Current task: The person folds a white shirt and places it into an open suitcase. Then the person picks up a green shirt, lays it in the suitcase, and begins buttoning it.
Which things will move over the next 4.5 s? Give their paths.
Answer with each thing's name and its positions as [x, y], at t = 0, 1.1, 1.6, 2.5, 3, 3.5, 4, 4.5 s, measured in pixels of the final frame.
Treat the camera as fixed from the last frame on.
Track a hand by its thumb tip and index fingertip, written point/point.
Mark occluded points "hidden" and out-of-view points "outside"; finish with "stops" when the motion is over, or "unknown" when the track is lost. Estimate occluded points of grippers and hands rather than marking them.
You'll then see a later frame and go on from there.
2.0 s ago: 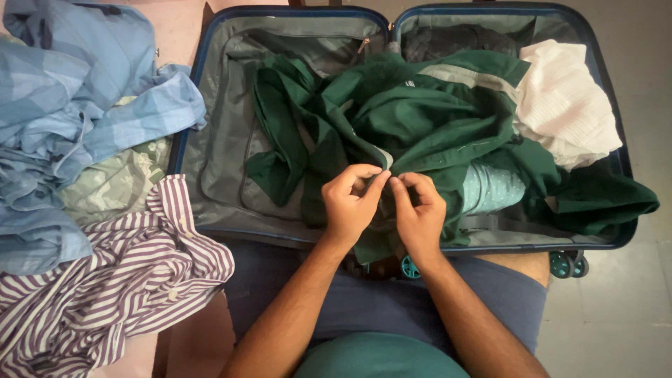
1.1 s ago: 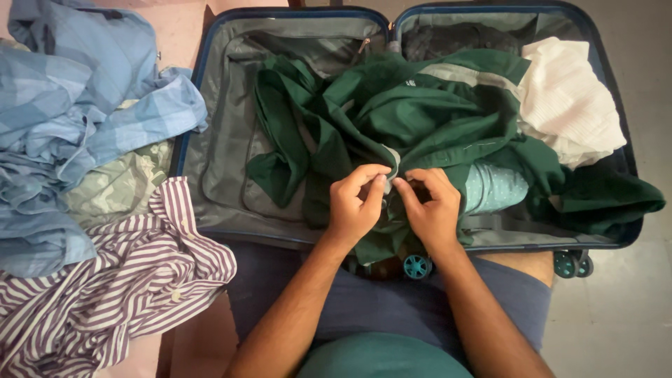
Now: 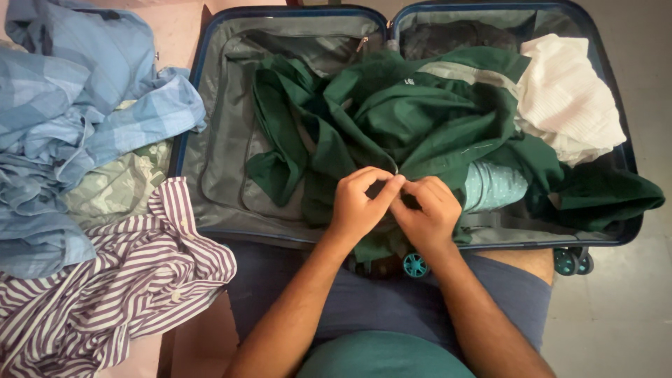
left hand: [401, 180]/[393, 177] [380, 171]/[380, 172] [395, 182]/[393, 179] [388, 176]/[385, 177] [389, 178]/[387, 181] [363, 175]/[359, 163] [384, 178]/[373, 184] [390, 113]/[370, 103]
right hand: [394, 187]/[405, 188] [386, 190]/[393, 173] [407, 178]/[407, 179] [397, 187]/[402, 184] [411, 177]/[409, 181] [407, 173]/[413, 169] [398, 182]/[410, 168] [391, 196]/[398, 183]

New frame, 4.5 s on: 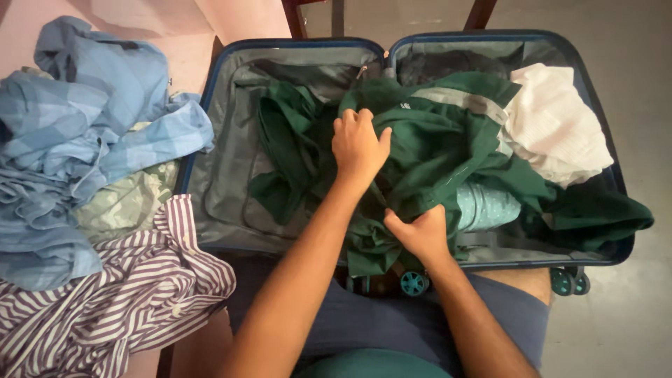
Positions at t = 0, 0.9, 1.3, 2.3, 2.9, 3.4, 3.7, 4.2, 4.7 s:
dark green button-up shirt: [407, 155] [407, 152] [411, 137] [404, 146] stops
left hand: [388, 130]/[369, 120] [381, 78]/[372, 81] outside/[349, 2] [376, 173]/[376, 175] [392, 182]/[384, 183] [394, 185]/[389, 184] [390, 183]/[386, 180] [395, 186]/[389, 183] [392, 188]/[392, 183]
right hand: [389, 209]/[396, 197] [393, 211]/[395, 200] [394, 216]/[394, 211] [419, 197]/[423, 187] [423, 186]/[432, 183] [405, 192]/[407, 189] [403, 195]/[402, 187] [407, 190]/[407, 186] [401, 191]/[407, 187]

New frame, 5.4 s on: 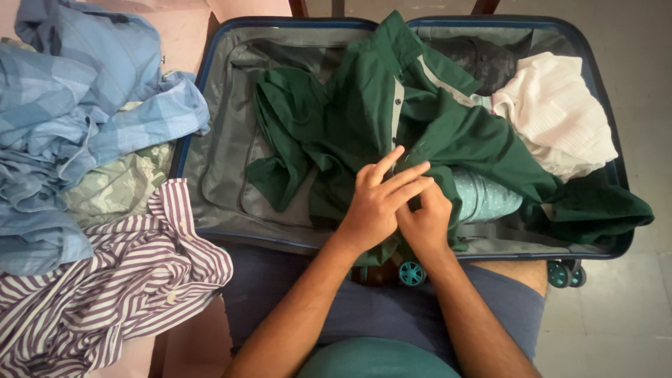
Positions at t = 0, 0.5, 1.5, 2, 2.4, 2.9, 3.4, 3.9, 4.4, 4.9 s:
left hand: [402, 189]/[424, 175] [393, 182]/[404, 171] [399, 185]/[401, 182] [393, 183]/[400, 178] [390, 181]/[400, 175] [395, 184]/[403, 177] [391, 180]/[395, 170] [390, 175]/[383, 165] [395, 178]/[380, 166] [406, 196]/[400, 194]
right hand: [398, 189]/[406, 178] [400, 184]/[406, 177] [406, 183]/[414, 187] [408, 186]/[412, 181] [403, 185]/[409, 182] [406, 184]/[413, 182] [401, 187]/[405, 183] [398, 190]/[401, 187] [407, 184]/[401, 179] [410, 177]/[414, 184]

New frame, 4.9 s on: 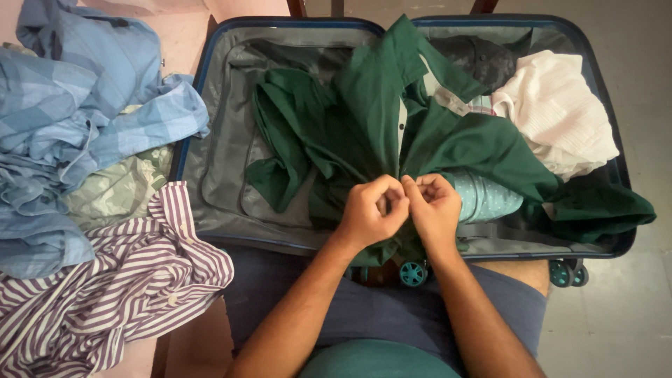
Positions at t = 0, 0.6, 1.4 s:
left hand: [404, 197]/[397, 194] [390, 157]/[386, 161] [393, 161]/[389, 158]
right hand: [408, 178]/[412, 185] [420, 175]/[428, 181] [408, 165]/[419, 169]

